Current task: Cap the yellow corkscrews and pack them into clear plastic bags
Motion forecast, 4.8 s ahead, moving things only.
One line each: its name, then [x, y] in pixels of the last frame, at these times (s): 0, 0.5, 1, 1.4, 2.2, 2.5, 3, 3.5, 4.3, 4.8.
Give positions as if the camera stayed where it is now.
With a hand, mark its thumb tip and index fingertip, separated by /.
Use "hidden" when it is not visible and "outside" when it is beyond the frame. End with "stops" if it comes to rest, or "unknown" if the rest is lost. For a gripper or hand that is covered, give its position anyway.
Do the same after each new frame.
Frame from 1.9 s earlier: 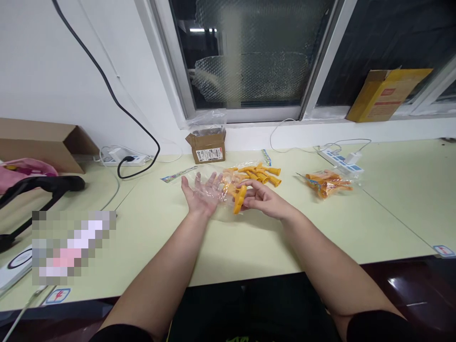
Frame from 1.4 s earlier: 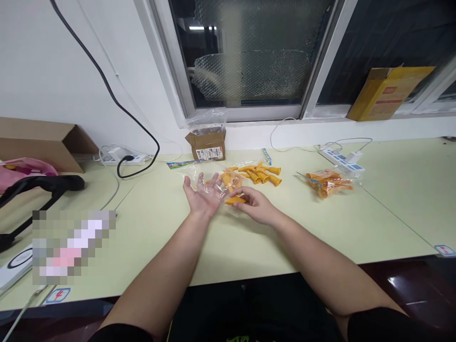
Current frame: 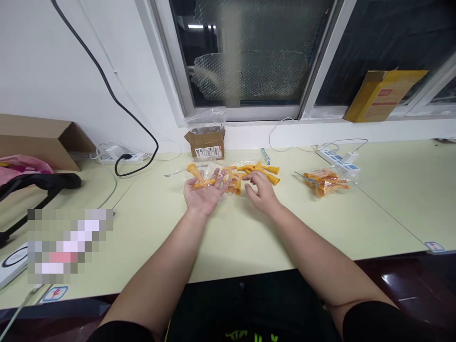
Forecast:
clear plastic bag with printed header: [210, 179] [214, 183] [217, 184] [216, 183] [224, 184] [223, 183] [233, 184] [213, 177] stops
yellow T-shaped corkscrew: [200, 178] [207, 177] [211, 179] [211, 180] [217, 177] [216, 177] [229, 176] [206, 169] stops
yellow T-shaped corkscrew: [236, 186] [244, 191] [269, 167] [267, 178] [228, 188] [228, 187] [236, 187] [213, 181] [213, 183] [212, 186]
yellow T-shaped corkscrew: hidden hidden hidden hidden hidden hidden hidden [229, 187] [234, 193] [261, 179]
left hand: [199, 177]/[204, 176] [201, 175]/[211, 171] [204, 175]/[214, 174] [205, 174]/[216, 176] [216, 178]/[225, 176] [217, 179]/[229, 175] [236, 188]/[243, 181] [197, 172]/[207, 168] stops
right hand: [246, 188]/[240, 183] [246, 195]/[248, 194] [264, 172]/[269, 158] [266, 171]/[265, 158] [240, 199]/[236, 195] [238, 198]/[230, 190] [246, 186]/[242, 183] [242, 193]/[238, 191] [237, 198]/[239, 198] [262, 173]/[271, 163]

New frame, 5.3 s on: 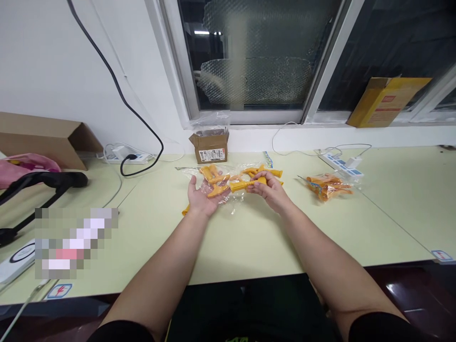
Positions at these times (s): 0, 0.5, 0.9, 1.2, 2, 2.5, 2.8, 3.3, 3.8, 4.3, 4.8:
clear plastic bag with printed header: [217, 182] [216, 182] [218, 182] [215, 182] [227, 184] [229, 183] [229, 183] [227, 184] [223, 184] stops
yellow T-shaped corkscrew: [249, 183] [241, 179] [240, 179] [241, 188] [238, 190] [236, 186] [236, 188] hidden hidden hidden hidden
left hand: [196, 176]/[212, 171] [196, 175]/[211, 170] [203, 174]/[216, 172] [200, 175]/[213, 171] [225, 184]/[233, 180] [225, 180]/[234, 180] [224, 178]/[235, 179] [218, 177]/[229, 174] [216, 176]/[221, 172] [214, 175]/[222, 173] [211, 175]/[224, 173]
right hand: [256, 182]/[258, 177] [253, 184]/[250, 174] [254, 186]/[254, 180] [248, 187]/[249, 184] [239, 192]/[245, 185] [238, 196]/[245, 180] [234, 206]/[245, 186] [240, 199]/[242, 174] [236, 207]/[234, 181] [235, 208]/[231, 194] [236, 210]/[234, 197]

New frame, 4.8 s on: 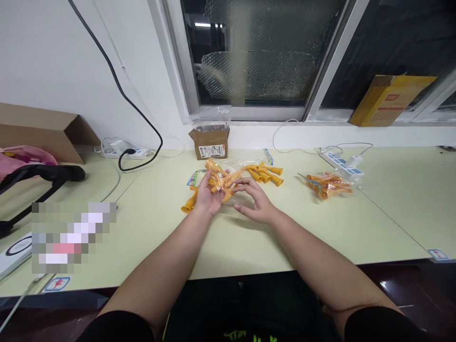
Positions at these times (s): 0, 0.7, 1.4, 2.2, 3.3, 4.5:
clear plastic bag with printed header: [222, 181] [207, 177] [206, 176] [210, 178] [221, 181] [232, 182]
yellow T-shaped corkscrew: hidden hidden [232, 229] [253, 174] [242, 185] [236, 179]
left hand: [211, 170]/[224, 169] [192, 169]/[208, 163] [191, 170]/[207, 165] [196, 170]/[210, 166] [196, 170]/[224, 168] [230, 177]/[235, 176]
right hand: [236, 207]/[234, 193] [225, 216]/[218, 196] [232, 226]/[226, 213] [258, 176]/[261, 175] [242, 190]/[238, 173] [239, 189]/[241, 183]

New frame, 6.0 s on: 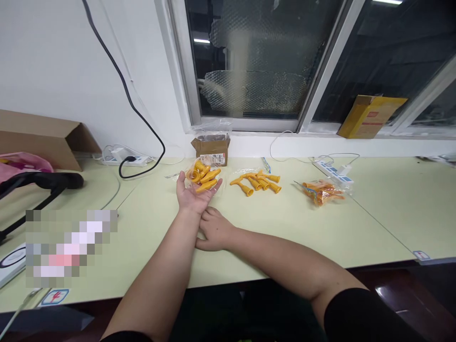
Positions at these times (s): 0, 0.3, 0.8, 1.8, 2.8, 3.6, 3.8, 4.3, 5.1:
clear plastic bag with printed header: [202, 177] [206, 179] [211, 186] [229, 187] [232, 190] [236, 192] [236, 192] [236, 193] [241, 198]
left hand: [183, 170]/[198, 166] [186, 171]/[202, 167] [199, 175]/[211, 175] [225, 182]/[233, 181] [244, 198]/[238, 184] [239, 191]/[243, 189] [238, 191]/[242, 188] [236, 192]/[243, 188] [242, 202]/[249, 199]
right hand: [193, 242]/[187, 218] [199, 230]/[193, 222] [252, 207]/[252, 204] [246, 206]/[239, 190] [242, 202]/[240, 190] [249, 198]/[254, 189] [252, 195]/[254, 190] [258, 187]/[257, 186] [248, 199]/[243, 199]

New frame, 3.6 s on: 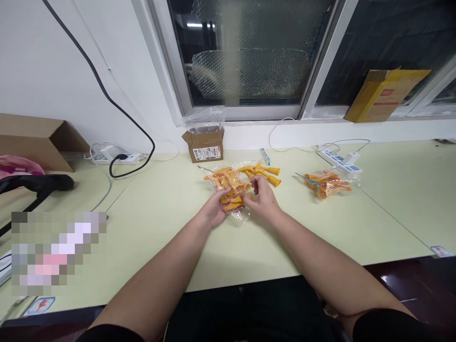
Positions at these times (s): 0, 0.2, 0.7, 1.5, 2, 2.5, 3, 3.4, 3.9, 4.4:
left hand: [232, 188]/[238, 185] [231, 187]/[236, 184] [230, 189]/[237, 184] [236, 199]/[244, 195] [237, 198]/[243, 192] [236, 200]/[242, 191] [233, 191]/[236, 185] [235, 192]/[225, 177] [232, 187]/[231, 181] [234, 187]/[231, 183]
right hand: [243, 194]/[249, 184] [248, 191]/[249, 186] [254, 182]/[253, 181] [242, 196]/[238, 195] [240, 203]/[236, 194] [239, 204]/[235, 192] [239, 199]/[236, 193] [237, 198]/[239, 189] [234, 198]/[237, 201] [234, 199]/[236, 202]

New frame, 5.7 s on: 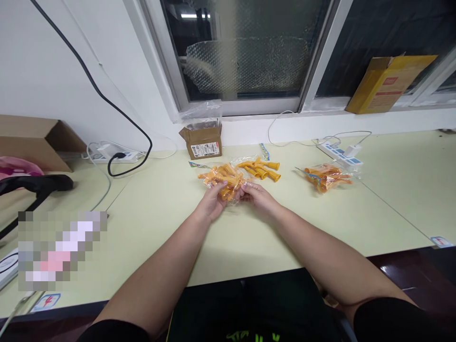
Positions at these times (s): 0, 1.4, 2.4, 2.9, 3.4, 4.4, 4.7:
clear plastic bag with printed header: [225, 181] [279, 161] [293, 159] [299, 158] stops
right hand: [239, 184]/[243, 194] [282, 163]/[275, 169] unknown

